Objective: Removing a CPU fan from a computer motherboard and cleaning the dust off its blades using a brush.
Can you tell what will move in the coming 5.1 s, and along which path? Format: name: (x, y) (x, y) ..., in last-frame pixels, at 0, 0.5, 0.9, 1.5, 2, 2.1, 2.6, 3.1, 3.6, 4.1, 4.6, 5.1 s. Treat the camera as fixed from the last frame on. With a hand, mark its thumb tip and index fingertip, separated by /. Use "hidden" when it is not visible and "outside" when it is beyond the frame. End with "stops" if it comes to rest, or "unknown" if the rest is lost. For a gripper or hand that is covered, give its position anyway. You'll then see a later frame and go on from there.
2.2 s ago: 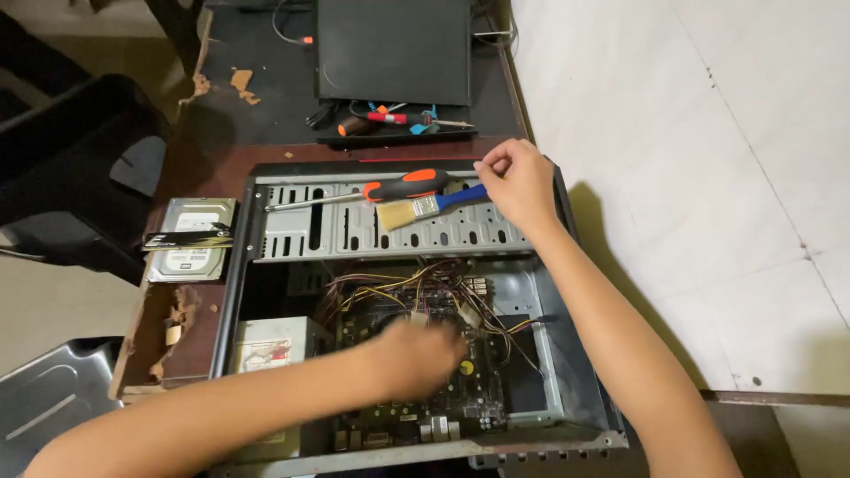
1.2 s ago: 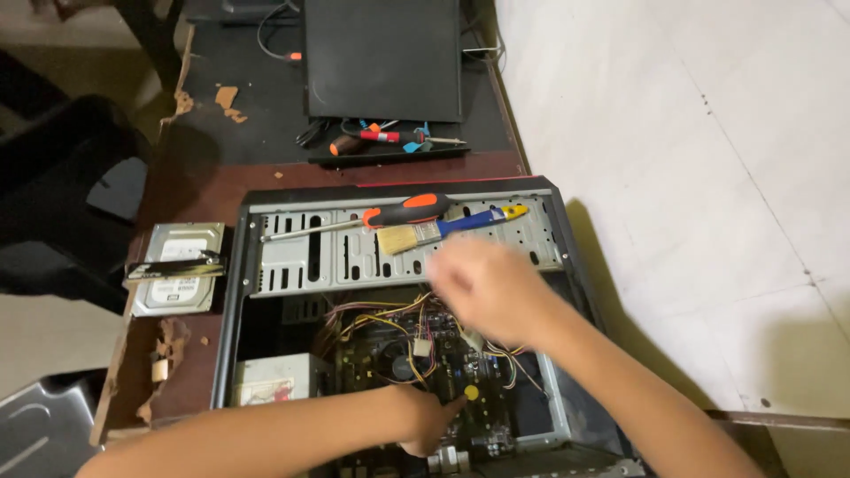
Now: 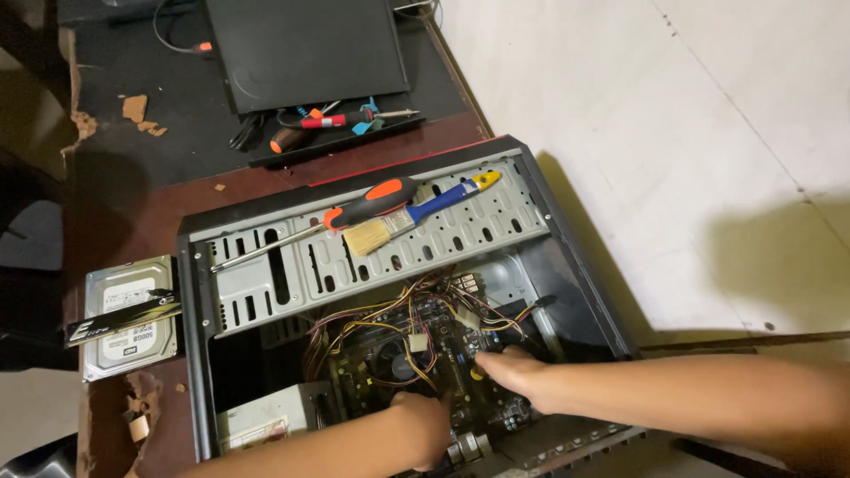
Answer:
left hand: (426, 460)/(453, 396) (421, 464)/(449, 394) (422, 463)/(451, 399) (426, 461)/(445, 422) (424, 462)/(433, 440) (424, 460)/(429, 444) (425, 462)/(432, 440) (425, 463)/(443, 429) (423, 466)/(438, 435) (425, 469)/(434, 443) (425, 463)/(431, 446) (421, 462)/(426, 449)
right hand: (478, 354)/(508, 350) (475, 359)/(506, 351) (477, 359)/(507, 350) (474, 370)/(499, 352) (479, 376)/(501, 350) (481, 371)/(505, 348) (486, 370)/(498, 357) (493, 367)/(500, 367) (497, 367)/(510, 369) (494, 388)/(523, 385) (494, 352)/(489, 361) (490, 359)/(482, 366)

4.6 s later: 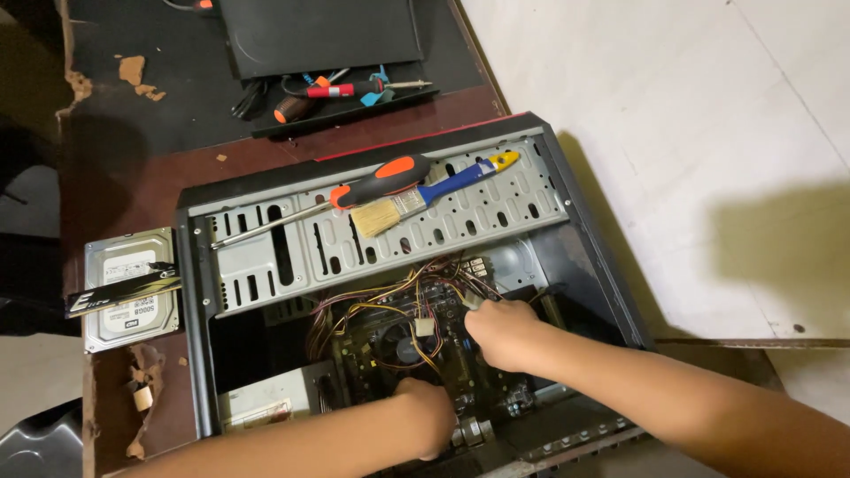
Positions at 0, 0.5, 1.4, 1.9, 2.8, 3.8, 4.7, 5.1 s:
coin cell battery: hidden hidden hidden hidden hidden hidden (471, 307) (464, 245)
left hand: (428, 448)/(434, 430) (425, 447)/(429, 433) (426, 444)/(428, 431) (425, 444)/(425, 433) (426, 449)/(428, 433) (453, 361)/(440, 365) (460, 292)/(448, 346) (447, 272)/(437, 321)
right hand: (503, 341)/(498, 350) (498, 347)/(489, 354) (498, 352)/(491, 354) (498, 356)/(487, 357) (496, 352)/(489, 361) (467, 318)/(465, 307) (477, 340)/(470, 332) (462, 260)/(461, 238)

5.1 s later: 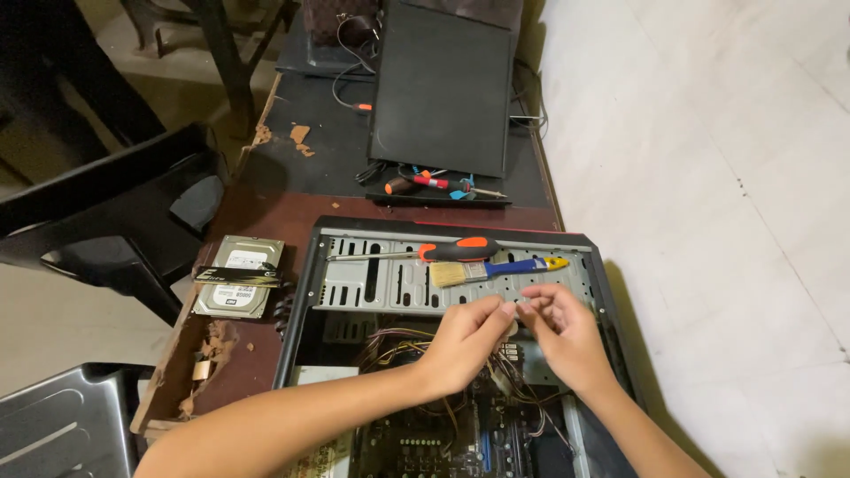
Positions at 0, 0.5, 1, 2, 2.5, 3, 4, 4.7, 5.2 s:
coin cell battery: (518, 307) (387, 286) (252, 266) hidden hidden hidden (256, 286) stops
bundle of multicolored power cables: (414, 347) (414, 347) (414, 347) (414, 347) (414, 347) (414, 347) (463, 348) (483, 340) (480, 340)
left hand: (511, 305)/(494, 340) (511, 303)/(487, 335) (234, 250)/(251, 257) (228, 288)/(227, 296) (240, 318)/(229, 301) (241, 314)/(232, 293) (223, 272)/(230, 248) (464, 354)/(479, 342) (483, 346)/(471, 352)
right hand: (518, 311)/(520, 297) (517, 317)/(515, 308) (519, 324)/(515, 315) (507, 322)/(504, 313) (507, 324)/(505, 315) (503, 323)/(501, 316) (492, 418)/(460, 403) (512, 383)/(494, 377) (500, 371)/(498, 349)

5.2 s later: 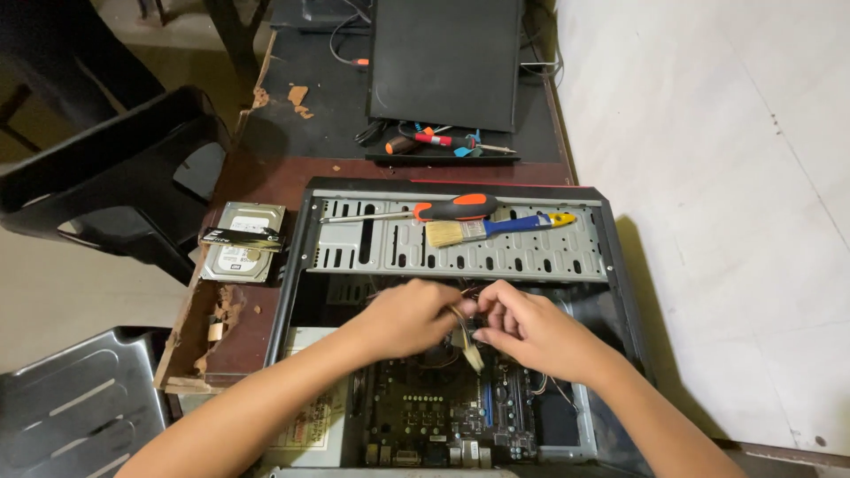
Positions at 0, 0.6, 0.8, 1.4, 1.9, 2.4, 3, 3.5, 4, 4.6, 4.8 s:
left hand: (466, 312)/(457, 318) (404, 371)/(425, 384) (421, 341)/(428, 366) (424, 328)/(429, 310) (425, 320)/(426, 315) (425, 322)/(423, 315) (423, 322)/(419, 320) (424, 323)/(422, 319) (425, 328)/(423, 321) stops
right hand: (485, 338)/(484, 315) (483, 330)/(482, 296) (483, 332)/(476, 303) (475, 320)/(479, 313) (469, 307)/(472, 307) (478, 313)/(476, 314) (483, 318)/(478, 318) (478, 319)/(473, 300) (474, 306)/(474, 300) (477, 317)/(477, 318) (476, 309)/(477, 314)

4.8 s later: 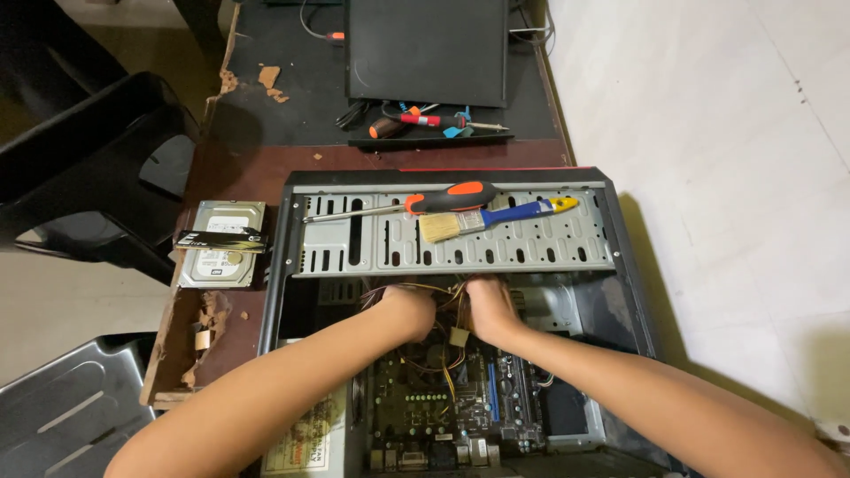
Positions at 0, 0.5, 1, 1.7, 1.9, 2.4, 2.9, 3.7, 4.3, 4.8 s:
bundle of multicolored power cables: (452, 295) (451, 293) (451, 294) (449, 295) (447, 294) (447, 302) (452, 302) (444, 315) (451, 304) (449, 294)
left hand: (422, 333)/(421, 322) (424, 337)/(424, 324) (423, 342)/(423, 327) (421, 340)/(423, 323) (421, 340)/(422, 323) (412, 338)/(416, 319) (400, 352)/(429, 327) (419, 341)/(424, 335) (432, 330)/(434, 314) (441, 304)/(437, 296)
right hand: (471, 301)/(473, 306) (470, 306)/(471, 307) (470, 307)/(471, 306) (463, 319)/(470, 309) (459, 316)/(466, 304) (474, 318)/(482, 325) (483, 326)/(487, 320) (448, 351)/(476, 347) (511, 335)/(469, 318) (477, 332)/(458, 326)

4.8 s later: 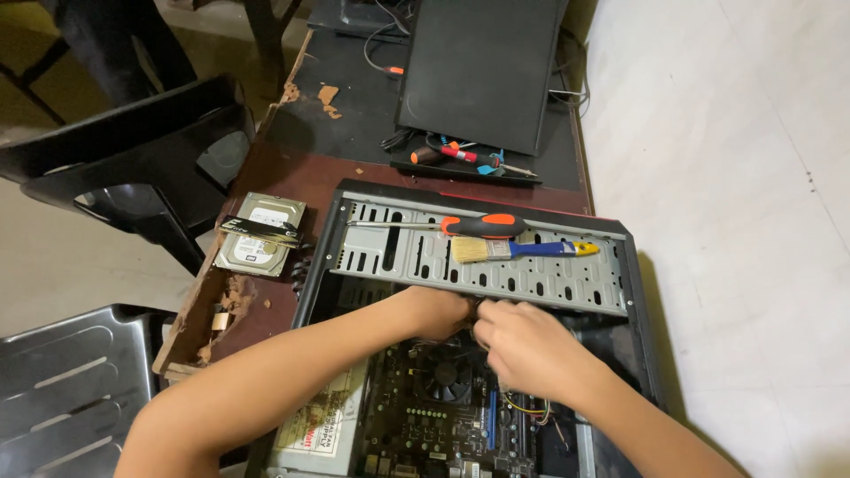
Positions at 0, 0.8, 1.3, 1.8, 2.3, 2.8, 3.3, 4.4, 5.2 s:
left hand: (461, 322)/(457, 315) (456, 290)/(460, 296) (453, 292)/(457, 302) (455, 295)/(456, 303) (442, 304)/(445, 314) (430, 326)/(435, 326) (430, 328)/(432, 326) (427, 325)/(432, 323) (418, 353)/(419, 351)
right hand: (501, 348)/(482, 340) (511, 349)/(514, 334) (509, 340)/(488, 330) (508, 341)/(503, 322) (491, 336)/(483, 337) (484, 394)/(495, 356) (484, 394)/(499, 363) (483, 441)/(503, 397) (480, 398)/(497, 409)

